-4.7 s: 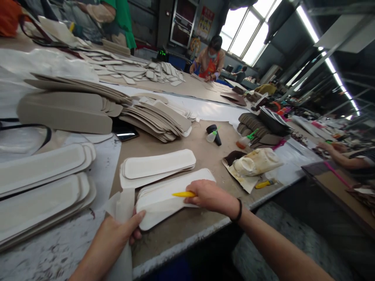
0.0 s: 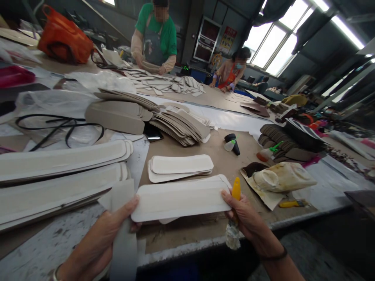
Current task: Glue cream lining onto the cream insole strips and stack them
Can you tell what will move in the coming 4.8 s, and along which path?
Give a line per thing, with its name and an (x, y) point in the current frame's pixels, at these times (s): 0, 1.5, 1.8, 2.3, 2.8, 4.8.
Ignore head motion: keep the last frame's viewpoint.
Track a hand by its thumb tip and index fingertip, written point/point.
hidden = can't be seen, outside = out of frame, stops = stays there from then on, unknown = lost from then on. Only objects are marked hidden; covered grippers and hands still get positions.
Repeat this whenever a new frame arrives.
yellow-handled glue brush: (235, 205) (208, 177) (194, 194) (242, 188) (230, 196) (183, 212)
bunch of thin cream lining strips: (122, 219) (143, 209) (142, 218) (146, 213) hidden (147, 240)
cream insole strip: (182, 198) (180, 164) stops
cream insole strip: hidden (184, 201) (191, 202) (189, 201) hidden (193, 196)
thin cream lining strip: (182, 198) (180, 164) stops
left hand: (145, 196)/(141, 209) (165, 205)/(158, 215) (166, 206)/(159, 221) (166, 208)/(156, 228) unknown
right hand: (223, 190)/(229, 203) (212, 161)/(201, 174) (187, 188)/(191, 192) (231, 183)/(232, 186) (220, 195)/(216, 194) (171, 212)/(177, 224)

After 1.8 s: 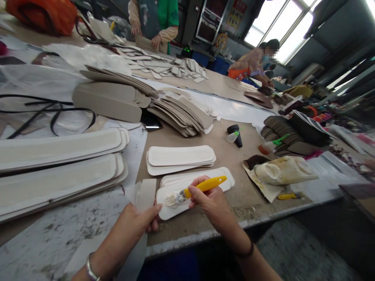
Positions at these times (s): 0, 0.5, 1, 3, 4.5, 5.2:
yellow-handled glue brush: (196, 190) (247, 183) (236, 192) (185, 210) hidden (176, 185)
bunch of thin cream lining strips: (141, 215) (145, 208) hidden (146, 240) (129, 237) (148, 213)
right hand: (189, 183)/(193, 187) (236, 177)/(235, 180) (224, 191)/(221, 189) (172, 209)/(179, 221) unknown

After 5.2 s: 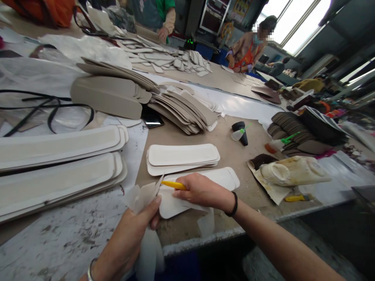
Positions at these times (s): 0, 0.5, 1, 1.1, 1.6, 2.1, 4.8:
yellow-handled glue brush: (178, 186) (170, 187) (234, 180) (229, 179) (227, 178) (252, 186) (325, 191)
bunch of thin cream lining strips: (146, 219) (148, 215) (153, 212) (153, 209) (149, 208) (145, 217) (154, 205)
cream insole strip: (198, 194) (199, 195) (194, 196) (194, 196) (191, 196) (194, 197) (182, 154)
thin cream lining strip: (196, 207) (193, 208) (191, 194) (190, 194) (187, 195) (191, 195) (182, 154)
left hand: (166, 194)/(154, 216) (172, 199)/(156, 215) (174, 200)/(153, 220) (173, 199)/(153, 220) (166, 201)/(148, 221) (168, 205)/(148, 226) (169, 194)/(159, 220)
right hand: (174, 196)/(178, 196) (171, 198)/(175, 195) (229, 183)/(229, 185) (226, 182)/(227, 184) (226, 182)/(229, 182) (238, 181)/(242, 193) (323, 170)/(308, 182)

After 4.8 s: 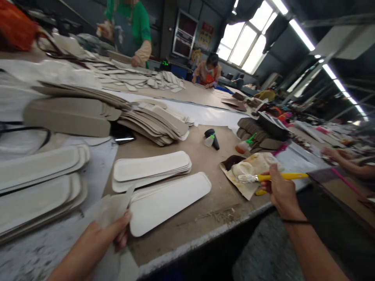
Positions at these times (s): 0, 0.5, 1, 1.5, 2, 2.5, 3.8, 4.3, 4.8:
yellow-handled glue brush: (271, 177) (175, 200) (202, 191) (190, 206) (160, 225) (209, 190) (198, 186) (192, 182) (192, 182)
bunch of thin cream lining strips: (114, 225) (103, 243) (104, 236) (109, 225) (108, 246) (93, 269) (109, 233) stops
cream insole strip: (170, 204) (170, 204) (170, 204) (170, 204) (170, 204) (170, 204) (165, 206) (161, 208) (162, 208)
thin cream lining strip: hidden hidden hidden hidden (138, 226) (186, 230) (164, 208) stops
left hand: (132, 210)/(120, 241) (131, 215)/(116, 249) (126, 214)/(112, 249) (128, 210)/(114, 245) (139, 237)/(125, 266) (119, 239)/(119, 249) (132, 214)/(125, 224) unknown
right hand: (266, 161)/(260, 173) (163, 193)/(172, 199) (191, 183)/(195, 190) (180, 197)/(178, 202) (132, 233)/(146, 232) (186, 191)/(193, 200) (193, 192)/(195, 193) (199, 180)/(196, 182) (197, 180)/(195, 182)

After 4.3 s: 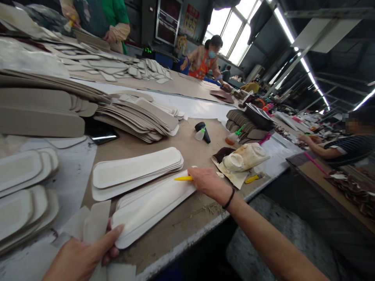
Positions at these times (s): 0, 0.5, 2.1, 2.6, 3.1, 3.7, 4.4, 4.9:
yellow-handled glue brush: (186, 179) (186, 178) (206, 170) (209, 186) (200, 173) (170, 197) (210, 179) (200, 197)
bunch of thin cream lining strips: (95, 246) (95, 245) hidden (64, 257) (77, 258) (92, 258) (95, 250) hidden
cream insole strip: (155, 208) (157, 209) (155, 211) (148, 213) (141, 174) (138, 165) stops
thin cream lining strip: (155, 206) (157, 209) (155, 211) (149, 213) (141, 174) (138, 165) stops
right hand: (193, 176)/(191, 178) (191, 176)/(190, 178) (200, 172)/(201, 177) (194, 181)/(202, 188) (185, 161)/(193, 169) (170, 181)/(162, 194) (200, 175)/(201, 178) (188, 193)/(186, 192)

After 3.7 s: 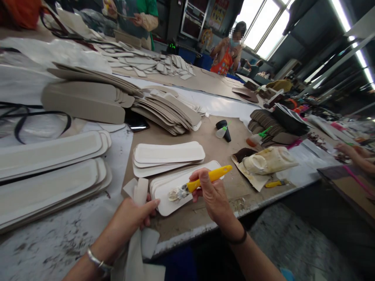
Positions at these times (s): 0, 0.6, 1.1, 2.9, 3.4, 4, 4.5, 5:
yellow-handled glue brush: (199, 183) (233, 175) (223, 189) (167, 209) (174, 212) (211, 187) (171, 177) (169, 177)
bunch of thin cream lining strips: (137, 219) (139, 213) hidden hidden (129, 248) (116, 237) (127, 218) (130, 212)
thin cream lining strip: hidden hidden hidden hidden (139, 245) (201, 205) (180, 195) (182, 195)
right hand: (202, 169)/(190, 180) (224, 169)/(224, 173) (212, 184)/(210, 182) (139, 219)/(153, 219) (151, 212)/(161, 216) (192, 191)/(197, 191) (166, 190)/(171, 190) (167, 187)/(170, 189)

